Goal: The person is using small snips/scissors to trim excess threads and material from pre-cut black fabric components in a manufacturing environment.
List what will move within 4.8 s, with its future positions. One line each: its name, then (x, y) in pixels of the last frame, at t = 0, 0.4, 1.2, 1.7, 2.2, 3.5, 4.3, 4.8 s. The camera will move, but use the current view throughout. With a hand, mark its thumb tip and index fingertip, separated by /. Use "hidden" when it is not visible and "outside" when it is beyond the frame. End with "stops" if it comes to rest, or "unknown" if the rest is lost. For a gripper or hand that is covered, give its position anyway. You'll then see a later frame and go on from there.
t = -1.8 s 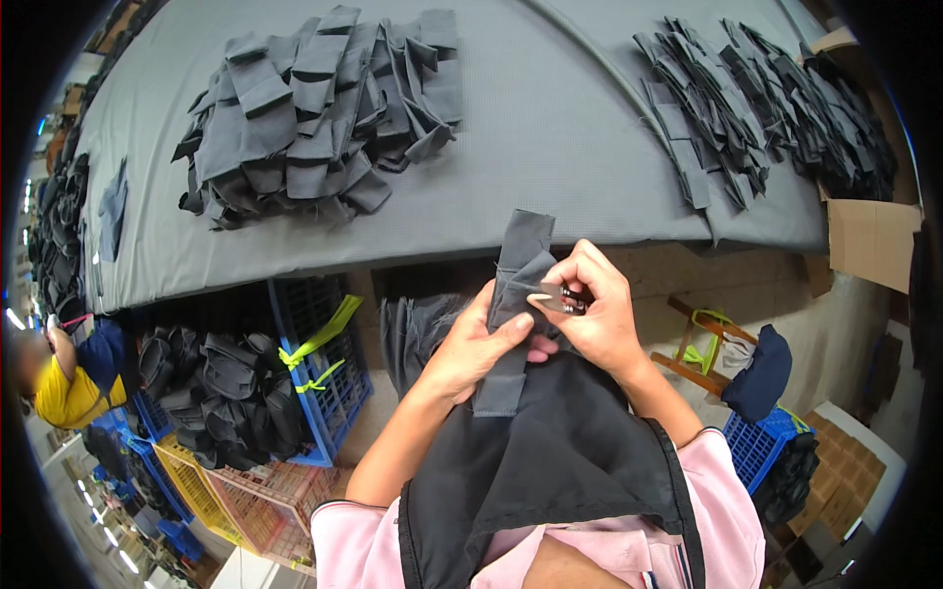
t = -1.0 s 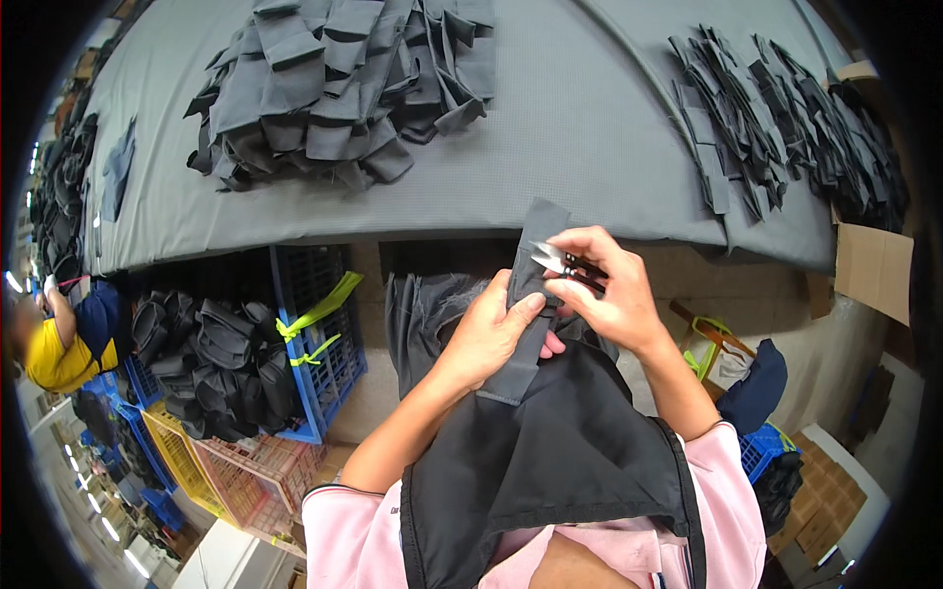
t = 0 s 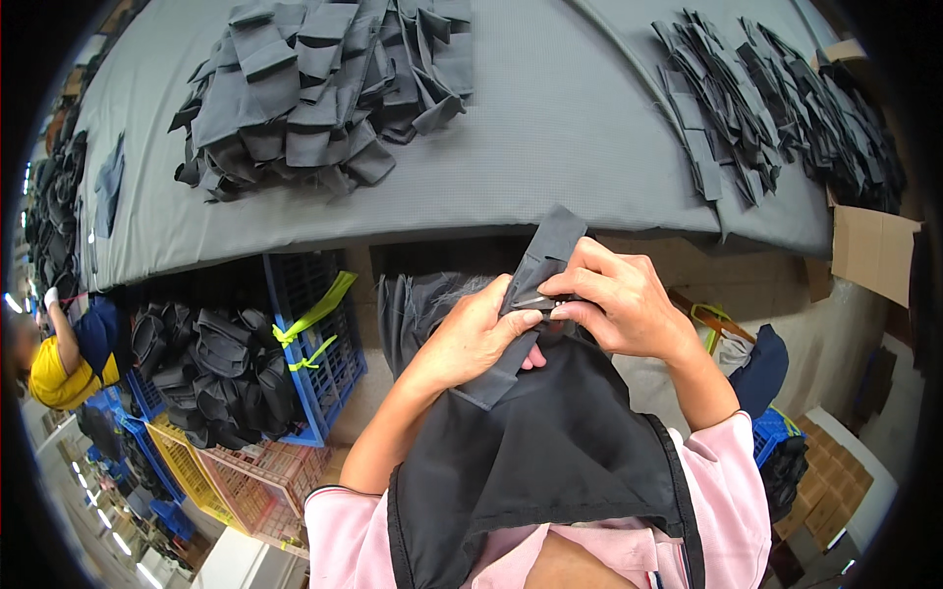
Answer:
small black thread snips: (551, 308) (583, 298) (586, 309) (581, 264) (579, 265) (588, 275) (561, 271) (565, 269)
dark gray looped fabric strip: (523, 305) (510, 281) (509, 273) (516, 275) (521, 280) (526, 287) stops
left hand: (536, 310)/(540, 298) (517, 278)/(526, 267) (513, 278)/(523, 258) (520, 289)/(533, 259) (528, 296)/(537, 262) (525, 306)/(540, 277) (536, 307)/(537, 254) (537, 308)/(536, 257)
right hand: (560, 309)/(557, 288) (586, 310)/(586, 280) (593, 321)/(589, 298) (575, 272)/(581, 250) (575, 272)/(586, 249) (582, 286)/(592, 265) (562, 276)/(563, 256) (562, 272)/(564, 252)

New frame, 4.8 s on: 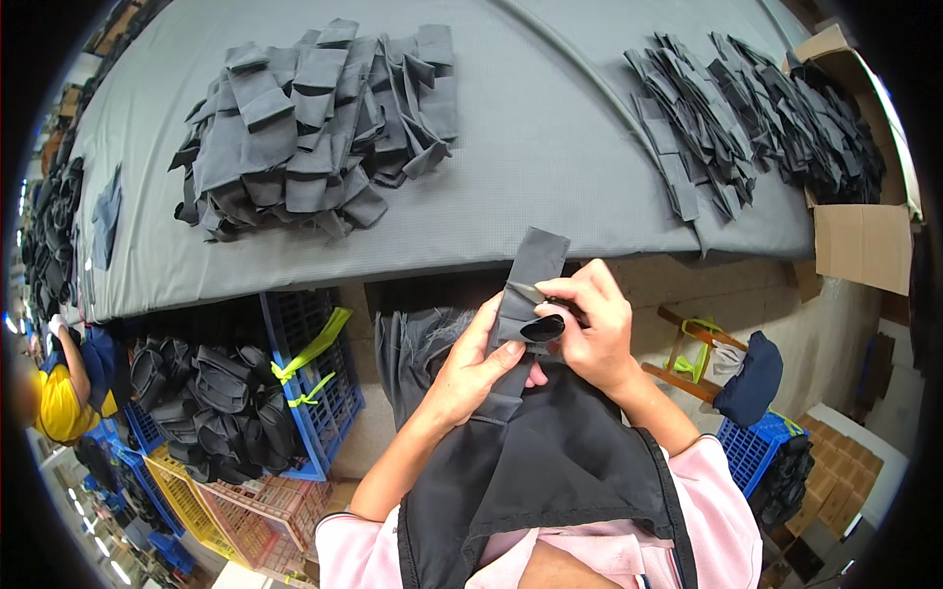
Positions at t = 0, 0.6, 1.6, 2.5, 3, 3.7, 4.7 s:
small black thread snips: (550, 300) (558, 265) (538, 352) (524, 354) (499, 362) (506, 367) (528, 361)
dark gray looped fabric strip: (520, 322) (506, 307) (445, 263) (449, 266) (458, 264) (460, 266) (460, 275)
left hand: (525, 338)/(523, 290) (512, 320)/(512, 286) (423, 240)/(439, 229) (431, 243)/(446, 236) (441, 241)/(451, 233) (443, 242)/(455, 234) (448, 239)/(454, 225)
right hand: (547, 303)/(548, 284) (536, 272)/(544, 250) (530, 360)/(536, 339) (525, 366)/(531, 348) (503, 374)/(499, 348) (509, 377)/(508, 357) (514, 383)/(516, 341)

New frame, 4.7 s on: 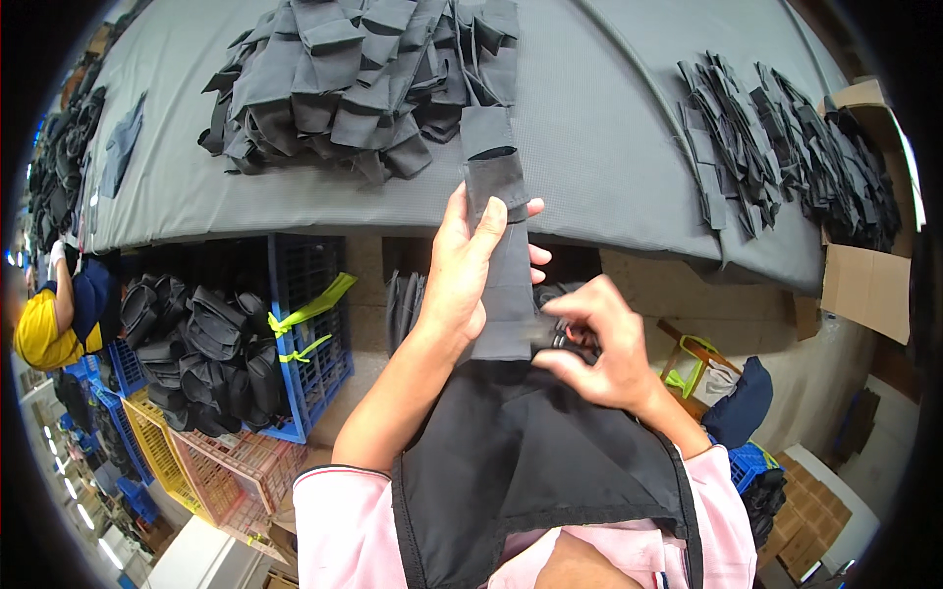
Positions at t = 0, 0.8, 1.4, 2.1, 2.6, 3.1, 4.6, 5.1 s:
small black thread snips: (560, 333) (572, 315) (536, 314) (582, 279) (613, 215) (575, 219) (580, 294) (580, 295)
dark gray looped fabric strip: (504, 236) (513, 239) (516, 240) (523, 265) (542, 276) (531, 287) (523, 294) (526, 300)
left hand: (501, 196)/(503, 187) (511, 206)/(514, 196) (510, 212)/(512, 193) (514, 248)/(497, 207) (540, 293)/(510, 264) (544, 311)/(511, 294) (531, 308)/(528, 280) (536, 315)/(524, 289)
right hand: (542, 354)/(552, 310) (567, 324)/(582, 305) (535, 326)/(545, 305) (562, 291)/(568, 245) (584, 215)/(585, 221) (551, 228)/(549, 217) (572, 305)/(585, 288) (572, 305)/(585, 289)

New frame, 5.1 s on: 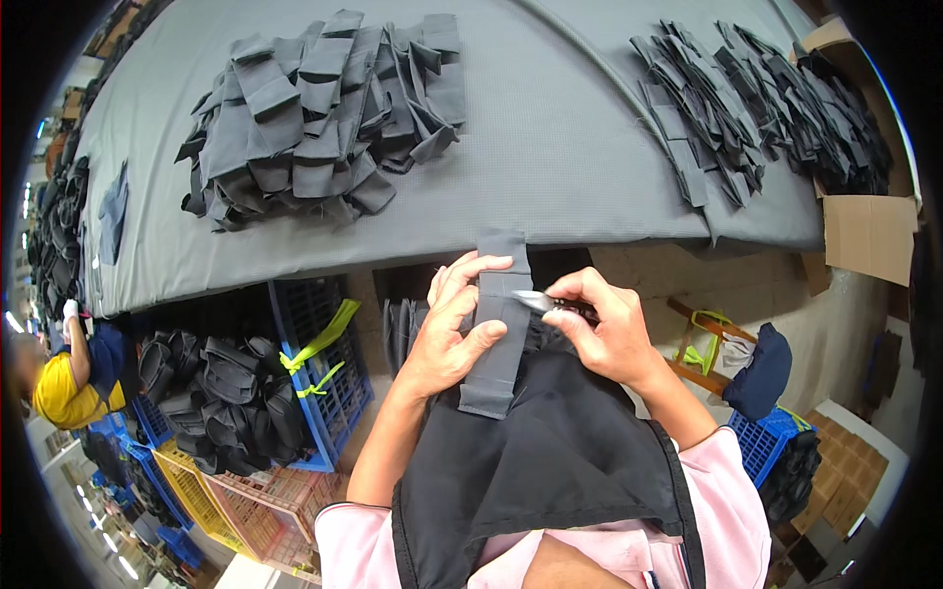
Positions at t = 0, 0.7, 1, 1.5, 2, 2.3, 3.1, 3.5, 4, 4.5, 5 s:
small black thread snips: (554, 303) (553, 387) (561, 293) (577, 290) (558, 295) (558, 295) (568, 310) (563, 307) (577, 308) (618, 323) (555, 240)
dark gray looped fabric strip: (501, 317) (482, 294) (491, 270) (484, 281) (501, 306) (509, 311) (518, 315) (521, 320) (519, 309) (530, 295) (529, 294)
left hand: (510, 332)/(500, 305) (468, 235)/(463, 271) (451, 272)/(431, 219) (485, 288)/(480, 294) (485, 294)/(501, 272) (491, 301)/(511, 278) (491, 306)/(517, 283) (500, 309)/(524, 289) (520, 316)/(509, 327) (549, 330)/(518, 333) (509, 290)/(519, 320)
right hand: (547, 315)/(558, 297) (544, 360)/(535, 330) (533, 312)/(537, 304) (559, 300)/(571, 273) (540, 304)/(552, 276) (538, 307)/(552, 277) (549, 321)/(560, 290) (547, 315)/(561, 290) (559, 317)/(570, 290) (594, 339)/(614, 295) (527, 247)/(537, 260)

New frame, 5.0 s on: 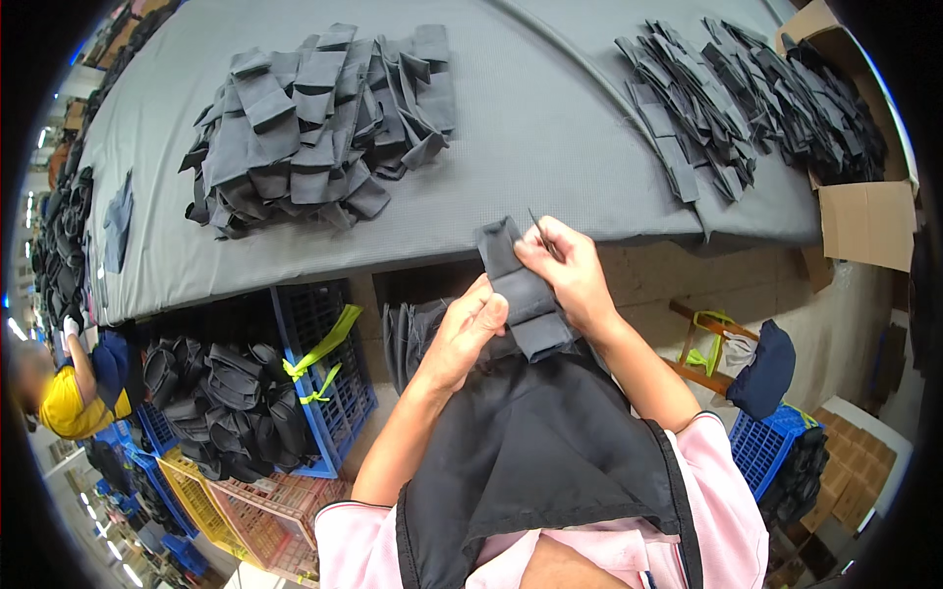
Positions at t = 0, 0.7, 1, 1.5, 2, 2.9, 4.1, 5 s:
small black thread snips: (545, 239) (568, 309) (564, 314) (562, 317) (568, 322) (562, 335) (670, 147) (579, 214)
dark gray looped fabric strip: (520, 292) (507, 302) (509, 307) (508, 307) (515, 311) (519, 317) (334, 80) (334, 80)
dark gray looped fabric strip: (665, 141) (665, 141) (665, 141) (665, 141) (665, 141) (665, 141) (654, 130) (552, 205)
left hand: (499, 287)/(511, 317) (496, 266)/(506, 271) (497, 271)/(507, 274) (500, 273)/(512, 273) (501, 275)/(497, 292) (510, 286)/(505, 295) (381, 155)/(381, 109) (572, 262)/(526, 181)
right hand: (517, 246)/(528, 258) (553, 324)/(558, 294) (551, 330)/(551, 300) (551, 328)/(552, 306) (557, 334)/(564, 305) (554, 344)/(567, 323) (654, 149)/(679, 139) (537, 223)/(552, 186)

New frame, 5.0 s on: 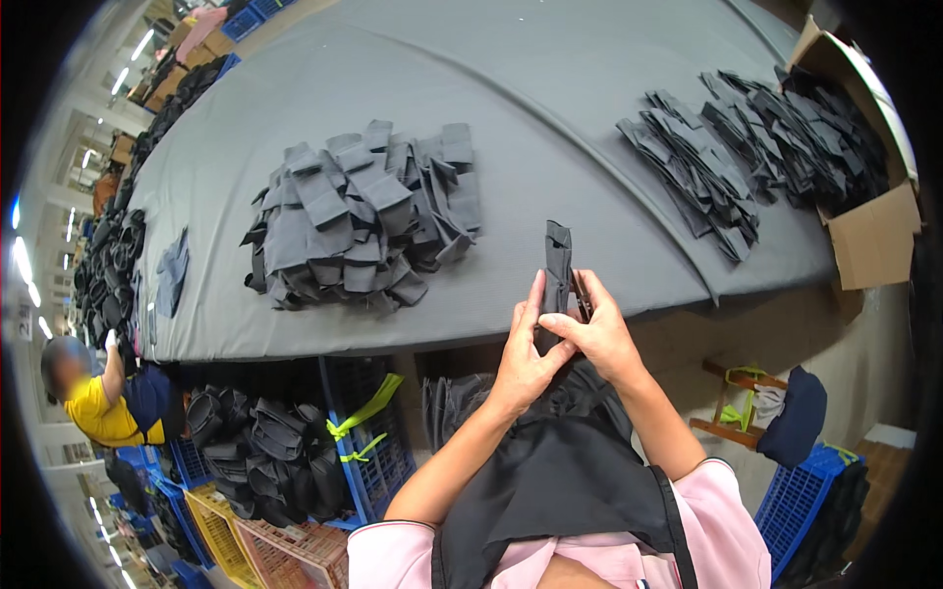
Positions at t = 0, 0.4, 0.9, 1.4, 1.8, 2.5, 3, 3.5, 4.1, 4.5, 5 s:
small black thread snips: (581, 299) (569, 306) (560, 319) (550, 354) (544, 360) (547, 364) (553, 363) (543, 392) (537, 396) (568, 412) (561, 370)
dark gray looped fabric strip: (556, 294) (535, 309) (524, 356) (501, 375) (503, 377) (510, 378) (511, 383) (503, 395) (501, 396) (521, 382) (514, 363)
left hand: (578, 341)/(536, 272) (535, 340)/(518, 288) (506, 334)/(520, 343) (499, 326)/(511, 351) (502, 330)/(511, 355) (507, 333)/(516, 359) (509, 337)/(522, 362) (513, 345)/(524, 376) (511, 347)/(522, 377) (521, 357)/(526, 361) (527, 394)/(512, 345)
right hand: (544, 310)/(558, 276) (535, 325)/(546, 289) (559, 350)/(543, 343) (547, 366)/(547, 339) (548, 365)/(543, 347) (555, 369)/(548, 349) (557, 370)/(554, 353) (557, 399)/(549, 380) (551, 402)/(544, 386) (565, 406)/(551, 395) (556, 376)/(552, 356)

